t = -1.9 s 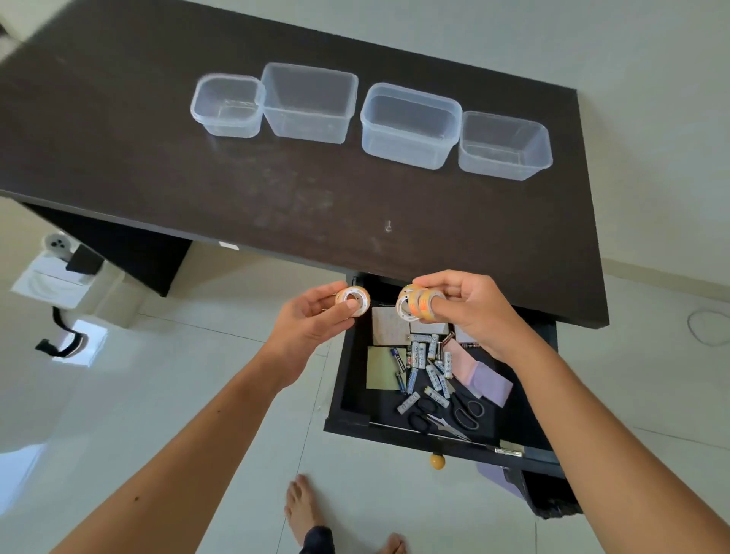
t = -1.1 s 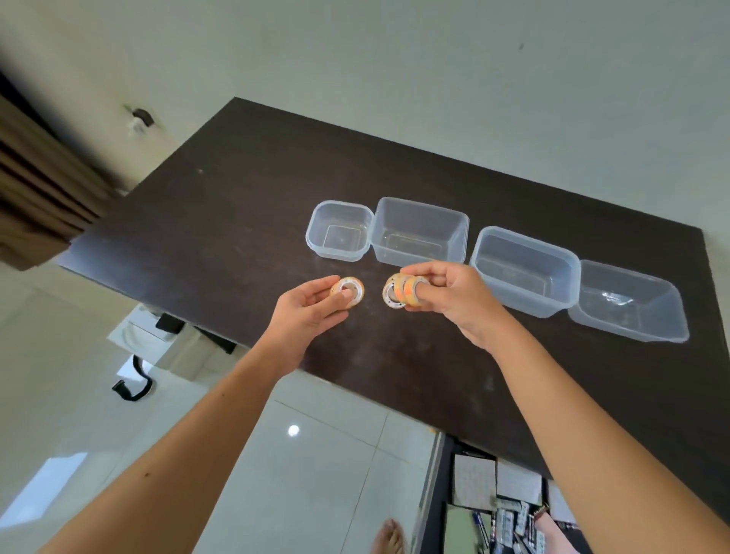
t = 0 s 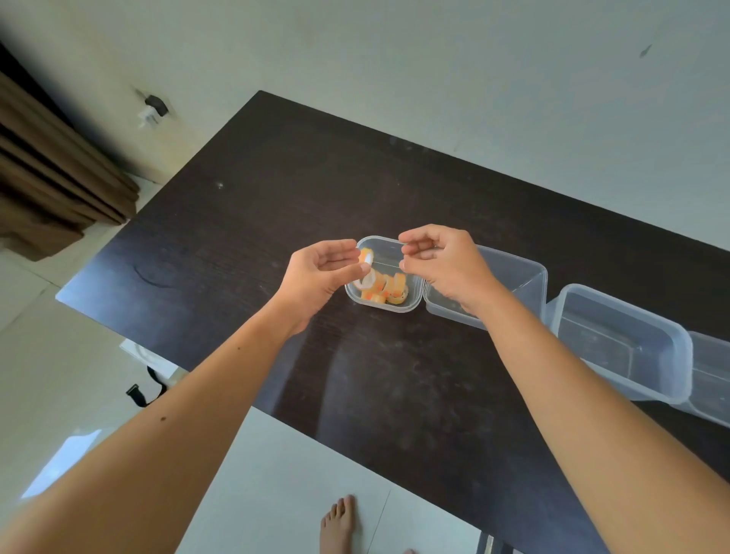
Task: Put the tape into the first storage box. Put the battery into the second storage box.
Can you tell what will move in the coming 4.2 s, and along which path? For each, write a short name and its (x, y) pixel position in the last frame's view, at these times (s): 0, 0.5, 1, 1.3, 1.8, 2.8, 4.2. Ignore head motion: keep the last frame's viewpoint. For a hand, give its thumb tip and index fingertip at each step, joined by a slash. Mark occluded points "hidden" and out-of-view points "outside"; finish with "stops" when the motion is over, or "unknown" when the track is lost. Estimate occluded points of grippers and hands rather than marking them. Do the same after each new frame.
left hand: (366, 272)/(354, 250) (380, 284)/(372, 260) (537, 492)/(527, 457) outside outside outside outside
right hand: (403, 265)/(401, 242) (439, 288)/(442, 265) (627, 547)/(621, 510) outside outside outside outside

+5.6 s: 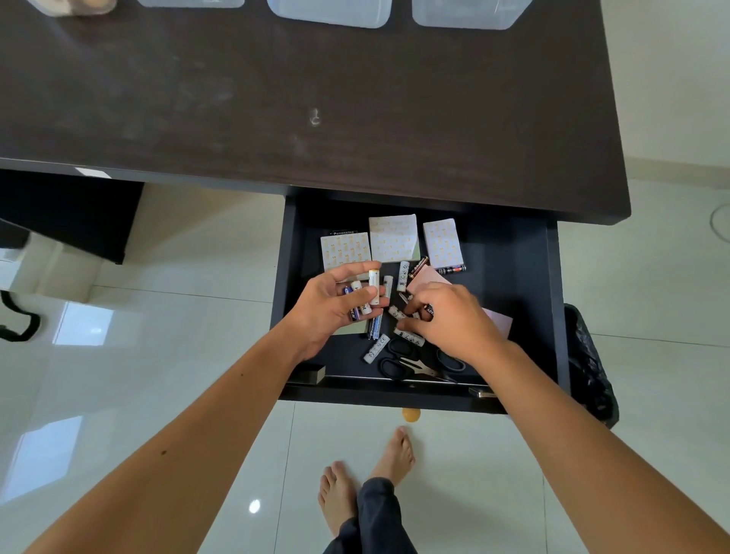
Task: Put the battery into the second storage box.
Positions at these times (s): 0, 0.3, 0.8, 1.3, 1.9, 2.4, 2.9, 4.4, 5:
bunch of mostly white batteries: (362, 296) (363, 308) (363, 306) (360, 301) (373, 305) (371, 299) (377, 300) (374, 299) (388, 294)
bunch of blue, black and white batteries: (420, 310) (431, 310) (433, 299) (437, 311) (471, 298) (478, 278) (474, 278) (444, 258) (455, 257)
left hand: (376, 291)/(379, 267) (378, 297)/(377, 290) (379, 300)/(384, 290) (370, 279)/(376, 276) (395, 300)/(392, 296) (398, 304)/(387, 287) (403, 304)/(385, 295) (402, 295)/(392, 286) (411, 292)/(399, 288)
right hand: (397, 321)/(407, 314) (406, 315)/(409, 315) (407, 292)/(404, 296) (415, 319)/(415, 310) (462, 288)/(453, 261) (460, 281)/(452, 271) (454, 284)/(455, 277) (424, 272)/(415, 265) (434, 267)/(438, 267)

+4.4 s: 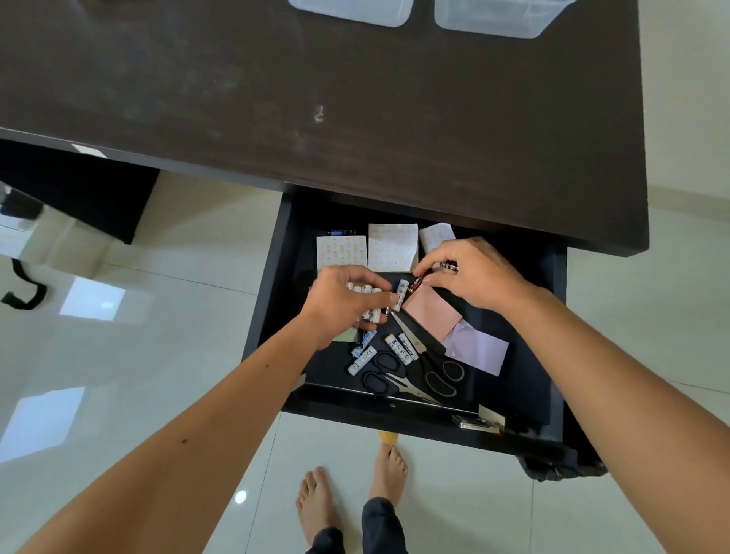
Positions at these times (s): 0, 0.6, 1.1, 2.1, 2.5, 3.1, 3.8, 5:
bunch of mostly white batteries: (366, 302) (382, 298) (365, 307) (333, 298) (332, 302) (333, 304) (356, 335) (351, 327)
bunch of blue, black and white batteries: (445, 267) (455, 267) (441, 277) (383, 238) (365, 227) (381, 244) (420, 333) (433, 337)
left hand: (395, 301)/(387, 290) (407, 299)/(395, 293) (395, 294)/(389, 293) (352, 277)/(356, 269) (356, 291)/(354, 279) (358, 291)/(354, 284) (372, 351)/(368, 329) (374, 323)/(372, 317)
right hand: (423, 279)/(414, 272) (433, 275)/(437, 276) (413, 261)/(407, 268) (354, 243)/(352, 241) (344, 234)/(338, 225) (361, 256)/(351, 247) (394, 351)/(401, 344) (419, 318)/(403, 316)

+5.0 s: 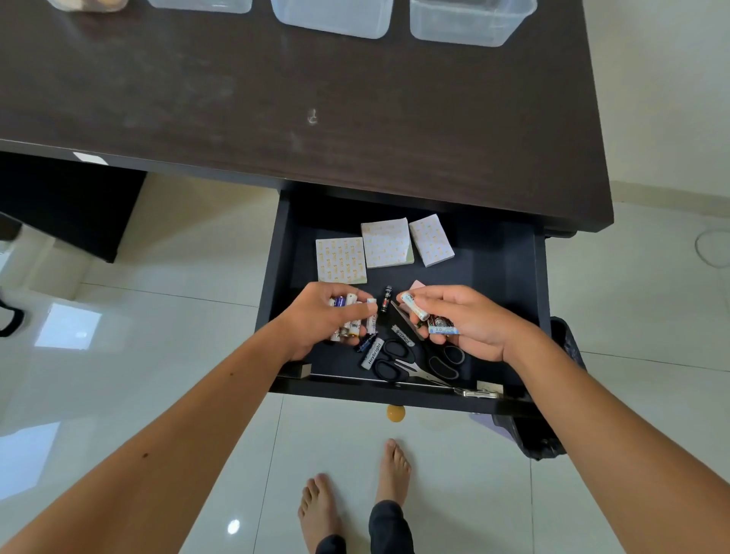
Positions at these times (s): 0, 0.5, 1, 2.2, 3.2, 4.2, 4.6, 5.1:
bunch of mostly white batteries: (352, 315) (344, 311) (340, 309) (343, 327) (346, 336) (349, 333) (353, 335) (337, 329)
bunch of blue, black and white batteries: (430, 320) (427, 311) (402, 296) (440, 310) (423, 326) (426, 309) (430, 316) (411, 323)
left hand: (374, 310)/(372, 305) (371, 288)/(373, 290) (364, 291)/(364, 291) (376, 322)/(374, 319) (376, 344)/(375, 335) (376, 340)/(369, 327) (378, 340)/(372, 328) (372, 332)/(364, 327)
right hand: (415, 303)/(400, 303) (397, 291)/(399, 291) (387, 309)/(381, 299) (413, 306)/(412, 307) (399, 333)/(396, 333) (410, 313)/(402, 300) (409, 321)/(406, 318) (385, 341)/(380, 331)

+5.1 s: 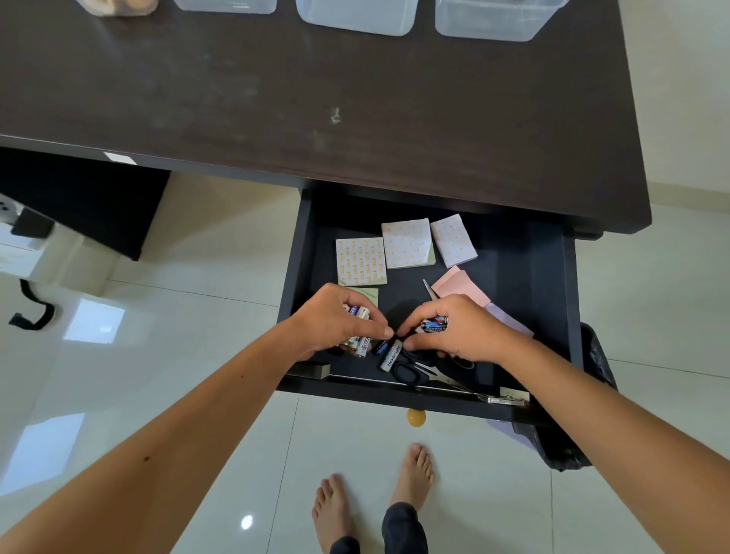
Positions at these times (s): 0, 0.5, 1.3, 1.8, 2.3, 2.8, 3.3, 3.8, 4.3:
bunch of mostly white batteries: (357, 330) (355, 332) (355, 324) (354, 321) (357, 313) (304, 257) (210, 139) outside outside
bunch of blue, black and white batteries: (432, 326) (414, 335) (412, 336) (413, 333) (451, 307) (431, 228) (312, 102) outside outside
left hand: (393, 334)/(385, 329) (388, 340)/(383, 332) (390, 326)/(383, 320) (391, 320)/(381, 317) (388, 296)/(385, 298) (310, 227)/(321, 220) (206, 92)/(216, 94) outside outside
right hand: (405, 344)/(400, 333) (397, 352)/(390, 345) (414, 343)/(394, 333) (413, 339)/(402, 333) (437, 306)/(430, 305) (413, 219)/(406, 222) (272, 68)/(267, 74) outside outside

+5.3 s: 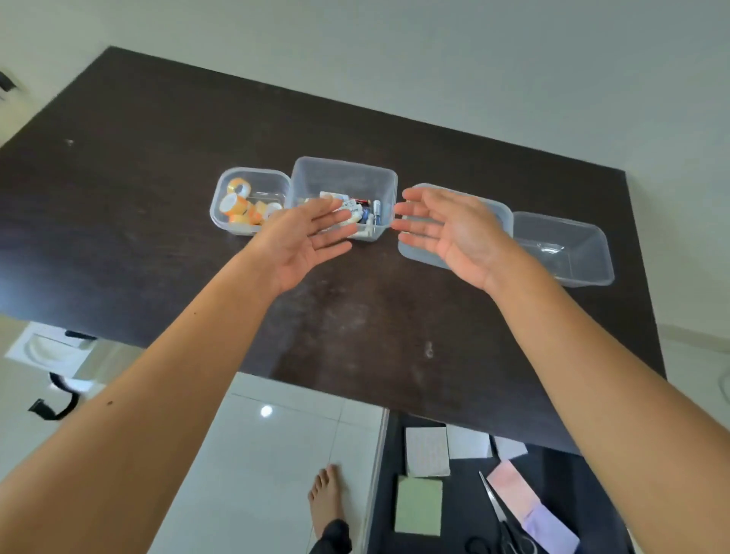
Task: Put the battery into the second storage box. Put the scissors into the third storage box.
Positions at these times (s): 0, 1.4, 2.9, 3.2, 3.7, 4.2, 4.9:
large black and grey scissors: (506, 527) (503, 522) (521, 522) (531, 517) (556, 489) (551, 354) (458, 227)
small black scissors: (484, 547) (484, 547) (476, 551) outside (495, 533) (468, 415) (423, 282)
left hand: (331, 203)/(343, 209) (494, 539)/(491, 529) outside/(481, 541) outside/(491, 547) (499, 529)/(507, 521) (460, 405)/(470, 399) (413, 249)/(421, 255)
right hand: (421, 197)/(402, 201) (509, 553)/(508, 518) (534, 543)/(528, 525) (545, 541)/(539, 522) (583, 514)/(576, 505) (586, 367)/(571, 365) (475, 216)/(476, 218)

